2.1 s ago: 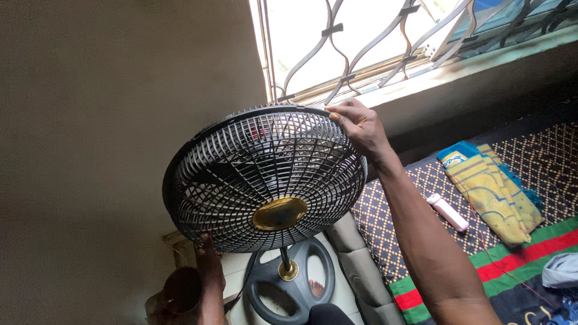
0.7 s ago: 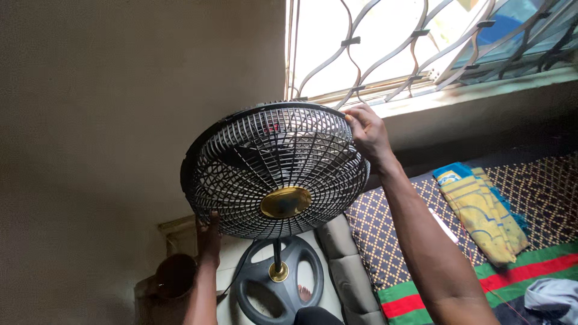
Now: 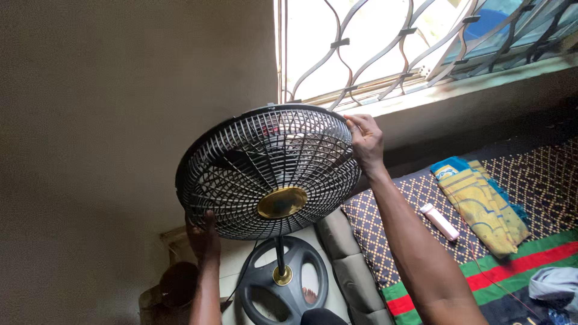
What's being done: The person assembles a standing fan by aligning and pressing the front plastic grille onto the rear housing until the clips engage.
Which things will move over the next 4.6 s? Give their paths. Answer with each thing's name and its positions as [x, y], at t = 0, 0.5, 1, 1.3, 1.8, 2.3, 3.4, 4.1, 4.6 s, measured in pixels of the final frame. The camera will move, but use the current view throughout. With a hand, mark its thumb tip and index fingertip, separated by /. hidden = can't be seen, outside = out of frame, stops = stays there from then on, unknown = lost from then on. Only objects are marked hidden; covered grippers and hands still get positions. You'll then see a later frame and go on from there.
black front fan grille with gold badge: [272, 174] [275, 174] [275, 177] [274, 178] [275, 177] [272, 176] [270, 179] [273, 183] [266, 186]
left hand: [211, 211]/[189, 204] [218, 210]/[190, 206] [218, 215]/[190, 210] [218, 218]/[184, 213] [218, 212]/[183, 207] [212, 204]/[175, 200] [202, 212]/[183, 204] [205, 214]/[186, 207] [198, 223]/[185, 224]
right hand: [349, 123]/[345, 117] [357, 125]/[353, 119] [355, 126]/[352, 120] [357, 126]/[352, 121] [362, 133]/[356, 129] [358, 133]/[353, 129] [351, 134]/[348, 126] [342, 132]/[340, 126] [329, 129]/[326, 124]

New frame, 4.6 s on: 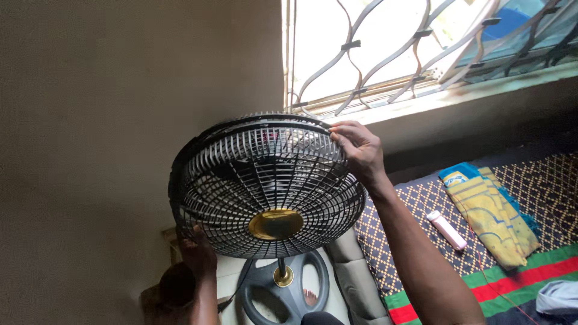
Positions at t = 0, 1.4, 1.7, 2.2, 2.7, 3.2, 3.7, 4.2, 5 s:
left hand: [200, 226]/[187, 227] [194, 220]/[181, 214] [194, 221]/[183, 213] [194, 219]/[178, 213] [196, 217]/[181, 210] [194, 216]/[186, 217] [187, 212]/[171, 205] [192, 217]/[176, 211] [178, 218]/[158, 229]

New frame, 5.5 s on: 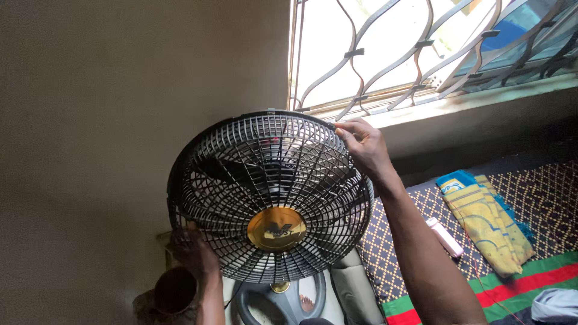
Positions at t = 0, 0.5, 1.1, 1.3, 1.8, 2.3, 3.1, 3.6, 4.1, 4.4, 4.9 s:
black front fan grille with gold badge: [271, 198] [274, 196] [270, 189] [270, 188] [274, 195] [270, 193] [270, 190] [273, 188] [271, 188] [275, 189] [282, 184]
left hand: [190, 224]/[184, 228] [202, 226]/[188, 232] [204, 220]/[188, 213] [202, 218]/[192, 213] [212, 220]/[188, 215] [206, 219]/[180, 213] [212, 221]/[180, 213] [215, 218]/[183, 209] [215, 215]/[181, 207] [214, 216]/[184, 206] [217, 233]/[214, 223]
right hand: [339, 131]/[334, 126] [338, 128]/[335, 125] [334, 130]/[331, 128] [336, 128]/[335, 127] [340, 130]/[339, 128] [343, 133]/[342, 130] [296, 120]/[299, 111] [278, 118]/[281, 116] [286, 120]/[292, 120] [285, 120]/[290, 120] [291, 119]/[294, 118]

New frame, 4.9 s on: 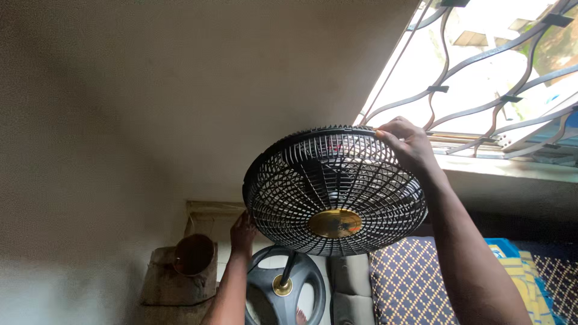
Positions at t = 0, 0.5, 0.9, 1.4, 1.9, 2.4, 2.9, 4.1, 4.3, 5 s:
black front fan grille with gold badge: [335, 193] [337, 188] [337, 189] [338, 189] [337, 192] [333, 195] [331, 195] [326, 197] stops
left hand: [252, 217]/[251, 207] [248, 207]/[250, 204] [249, 201]/[251, 200] [247, 199]/[253, 200] [278, 207]/[257, 189] [274, 209]/[253, 193] [273, 210]/[245, 194] [268, 210]/[242, 193] [267, 211]/[242, 196] [268, 213]/[235, 201]
right hand: [377, 135]/[378, 135] [383, 130]/[381, 129] [383, 127]/[384, 126] [382, 125]/[381, 127] [382, 129]/[384, 128] [442, 223]/[415, 215] [397, 242]/[382, 233] [405, 232]/[396, 225] [409, 230]/[397, 223] [412, 228]/[404, 220]

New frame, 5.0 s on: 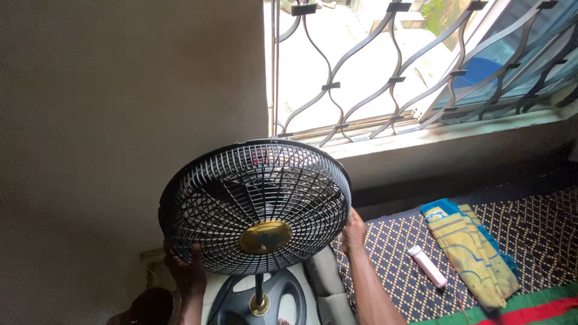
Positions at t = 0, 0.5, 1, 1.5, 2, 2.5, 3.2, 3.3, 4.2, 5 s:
black front fan grille with gold badge: [256, 209] [258, 208] [257, 209] [253, 208] [258, 208] [255, 208] [256, 199] [254, 197] [242, 198] [240, 197]
left hand: [199, 243]/[165, 241] [220, 246]/[159, 244] [218, 248]/[158, 243] [213, 249]/[153, 247] [218, 249]/[159, 245] [219, 253]/[160, 236] [219, 243]/[171, 221] [215, 241]/[170, 223] [206, 244]/[161, 210] [205, 245]/[159, 218]

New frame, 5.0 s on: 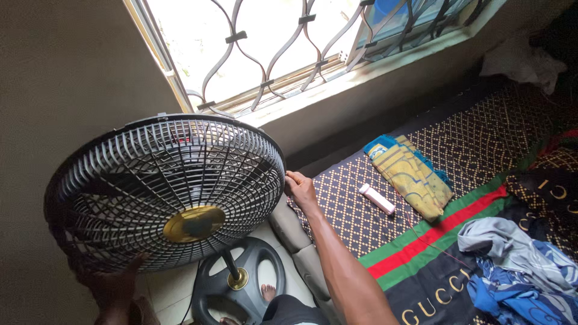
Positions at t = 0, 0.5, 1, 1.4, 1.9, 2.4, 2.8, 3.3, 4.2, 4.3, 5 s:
black front fan grille with gold badge: [172, 195] [176, 200] [176, 201] [175, 201] [183, 202] [189, 203] [191, 204] [196, 210] [186, 220] [184, 217] [182, 211]
left hand: [148, 256]/[78, 247] [154, 264]/[93, 265] [154, 264]/[106, 252] [153, 262]/[101, 258] [157, 263]/[104, 254] [100, 247]/[99, 238] [69, 251]/[77, 248] [62, 240]/[84, 241] [53, 248]/[82, 249] [55, 246]/[85, 249] [58, 236]/[85, 238]
right hand: [286, 177]/[281, 175] [287, 175]/[283, 171] [288, 175]/[284, 170] [289, 175]/[284, 172] [293, 171]/[285, 177] [298, 175]/[288, 178] [295, 171]/[284, 176] [294, 172]/[274, 174] [258, 140]/[260, 129] [249, 138]/[247, 132] [250, 132]/[246, 132]

